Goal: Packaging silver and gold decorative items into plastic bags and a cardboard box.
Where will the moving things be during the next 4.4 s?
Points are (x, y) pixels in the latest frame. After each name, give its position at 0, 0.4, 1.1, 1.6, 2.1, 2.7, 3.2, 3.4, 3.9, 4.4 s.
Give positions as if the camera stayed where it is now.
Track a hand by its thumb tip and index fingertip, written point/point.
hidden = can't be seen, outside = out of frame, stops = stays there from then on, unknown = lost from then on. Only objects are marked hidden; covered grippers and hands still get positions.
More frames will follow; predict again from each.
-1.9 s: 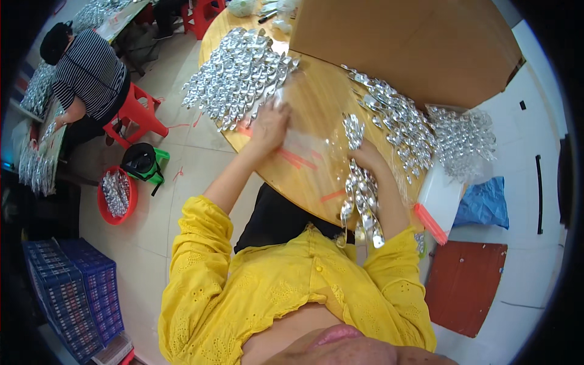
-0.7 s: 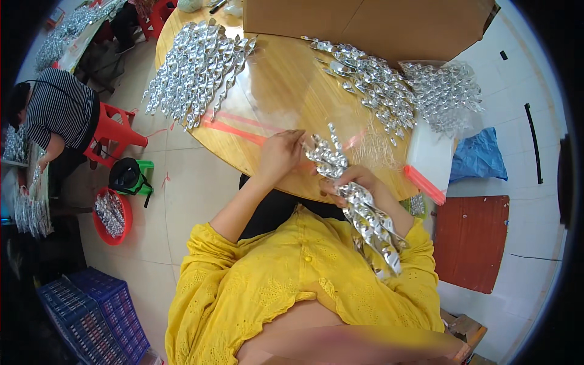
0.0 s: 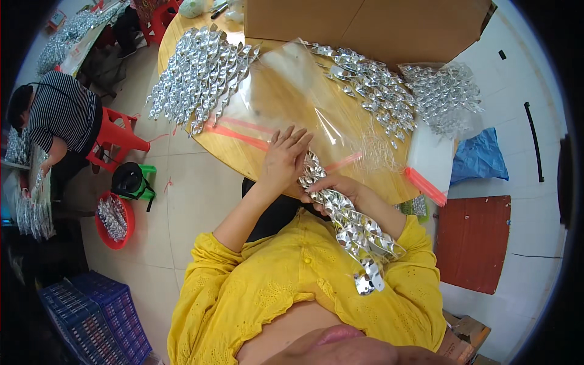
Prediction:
clear plastic bag with red strip: (299, 105) (302, 107) (291, 128) (294, 150) (291, 137) (316, 32) (309, 111) (295, 119) stops
bunch of silver spiral ornaments: (345, 214) (339, 201) (308, 168) (300, 165) (296, 143) (325, 21) (300, 94) (287, 104) (285, 94) (285, 94)
left hand: (303, 151)/(309, 136) (307, 155)/(315, 140) (284, 192)/(292, 171) (268, 213)/(277, 196) (268, 193)/(259, 169) outside (273, 140)/(284, 113) (267, 170)/(264, 141) (211, 142)/(200, 132) (214, 140)/(208, 133)
right hand: (314, 185)/(309, 188) (317, 164)/(312, 170) (321, 161)/(315, 154) (344, 225)/(341, 210) (352, 188)/(362, 170) (428, 10)/outside (379, 145)/(377, 141) (350, 148)/(348, 144) (242, 107)/(227, 104) (244, 114)/(230, 107)

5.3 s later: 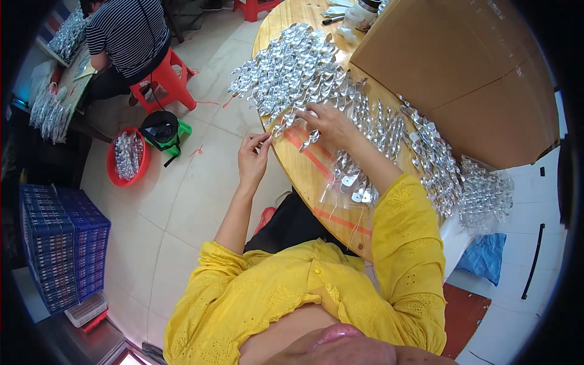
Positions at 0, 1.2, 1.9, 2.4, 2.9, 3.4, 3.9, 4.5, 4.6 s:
left hand: (272, 142)/(272, 135) (281, 141)/(274, 139) (287, 141)/(275, 140) (289, 140)/(278, 136) (276, 138)/(272, 135) (276, 145)/(274, 138) (276, 148)/(274, 144) (283, 122)/(277, 117) (281, 121)/(276, 117)
right hand: (319, 129)/(306, 118) (315, 129)/(308, 124) (317, 133)/(307, 128) (321, 137)/(309, 131) (322, 142)/(309, 132) (314, 135)/(300, 131) (317, 149)/(305, 139) stops

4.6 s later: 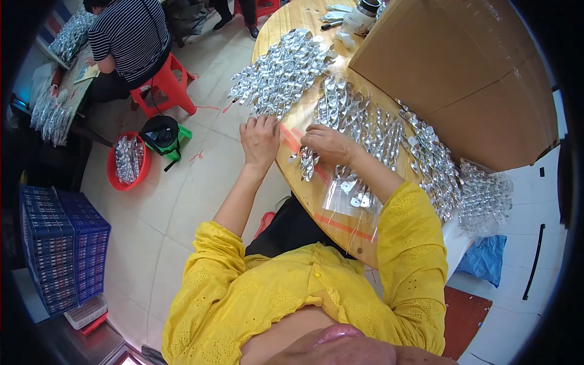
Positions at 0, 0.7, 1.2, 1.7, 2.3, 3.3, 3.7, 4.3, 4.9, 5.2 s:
bunch of silver spiral ornaments: (327, 120) (334, 109) (454, 78) (462, 197) (433, 168) (381, 267) (409, 242) (386, 185) (355, 198) (338, 203)
left hand: (280, 127)/(275, 123) (301, 135)/(297, 124) (292, 129)/(289, 114) (352, 220)/(362, 185) (330, 205)/(350, 184) (349, 201)/(363, 192) (369, 206)/(378, 186) (385, 208)/(386, 180) (367, 211)/(363, 194) (354, 220)/(355, 198)
right hand: (316, 154)/(308, 146) (320, 130)/(318, 125) (499, 62)/(494, 55) (511, 153)/(509, 135) (443, 158)/(451, 150) (379, 260)/(361, 243) (409, 218)/(405, 195) (407, 188)/(420, 158) (360, 245)/(367, 231) (323, 267)/(328, 249)

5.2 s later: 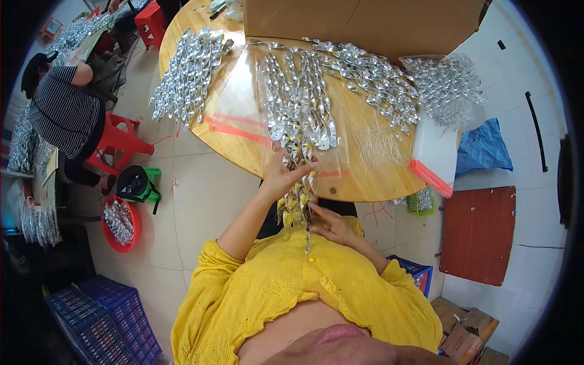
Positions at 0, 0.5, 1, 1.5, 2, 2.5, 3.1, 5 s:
bunch of silver spiral ornaments: (297, 160) (298, 162) (300, 167) (310, 167) (314, 168) (317, 164) (339, 156) (413, 109)
left hand: (317, 168)/(308, 147) (315, 175)/(311, 155) (320, 180)/(317, 164) (320, 180)/(316, 164) (317, 177)/(315, 167) (324, 179)/(324, 171) (336, 180)/(326, 160) (347, 107)/(341, 70)
right hand: (317, 227)/(312, 208) (365, 167)/(357, 165) (338, 147)/(335, 145) (319, 157)/(321, 156) (323, 153)/(324, 149) (326, 147)/(329, 139) (342, 142)/(343, 136) (406, 103)/(414, 86)

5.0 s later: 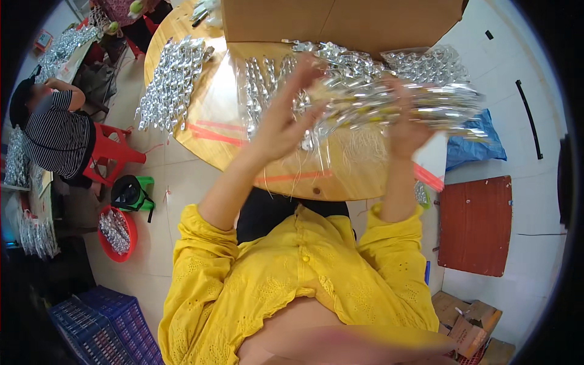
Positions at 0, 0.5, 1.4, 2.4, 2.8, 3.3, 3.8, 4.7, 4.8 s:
clear plastic bag with red strip: (281, 117) (281, 117) (285, 107) (288, 109) (285, 109) (284, 109) (285, 111) (288, 108) (289, 107)
bunch of silver spiral ornaments: (272, 99) (272, 99) (277, 95) (279, 94) (278, 97) (277, 93) (278, 95) (281, 92) (282, 89)
bunch of silver spiral ornaments: (397, 105) (353, 211) (317, 182) (308, 155) (306, 160) (297, 141) (299, 142) (301, 130) (302, 129)
left hand: (327, 106)/(319, 69) (298, 149)/(309, 137) (306, 186)/(325, 197) (317, 157)/(326, 161) (316, 156)/(327, 159) (296, 161)/(306, 152) (303, 202)/(281, 160) (276, 165)/(259, 141) (276, 152)/(267, 130)
right hand: (389, 99)/(397, 81) (347, 194)/(322, 201) (313, 120)/(304, 126) (327, 137)/(322, 126) (328, 171)/(333, 142) (321, 151)/(336, 126) (322, 194)/(323, 163) (340, 145)/(347, 127) (339, 143)/(340, 129)

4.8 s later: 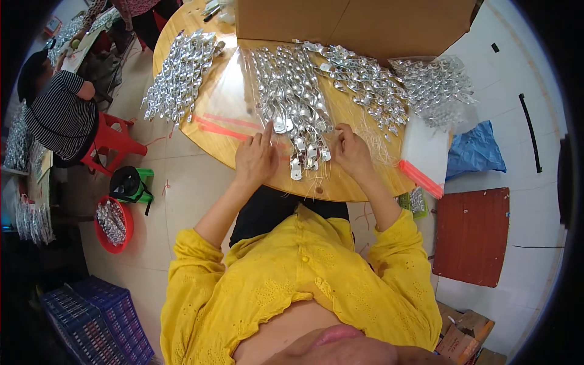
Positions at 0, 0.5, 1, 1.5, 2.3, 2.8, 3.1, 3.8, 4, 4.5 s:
clear plastic bag with red strip: (292, 107) (315, 30) (289, 74) (295, 75) (286, 87) (297, 156) (306, 161) (306, 154) (296, 161) (292, 159)
left hand: (278, 151)/(270, 128) outside (208, 2)/outside (259, 3)/outside (141, 24)/(230, 7) (267, 96)/(280, 93) (251, 91)/(276, 84) (252, 103)/(267, 93) (246, 108)/(261, 99) (235, 111)/(251, 102)
right hand: (340, 144)/(342, 131) (436, 0)/outside (398, 52)/(397, 42) (394, 49)/(357, 26) (349, 13)/(346, 25) (347, 107)/(341, 105) (367, 111)/(358, 102) (349, 157)/(349, 151) (340, 164)/(340, 155) (334, 151)/(332, 153)

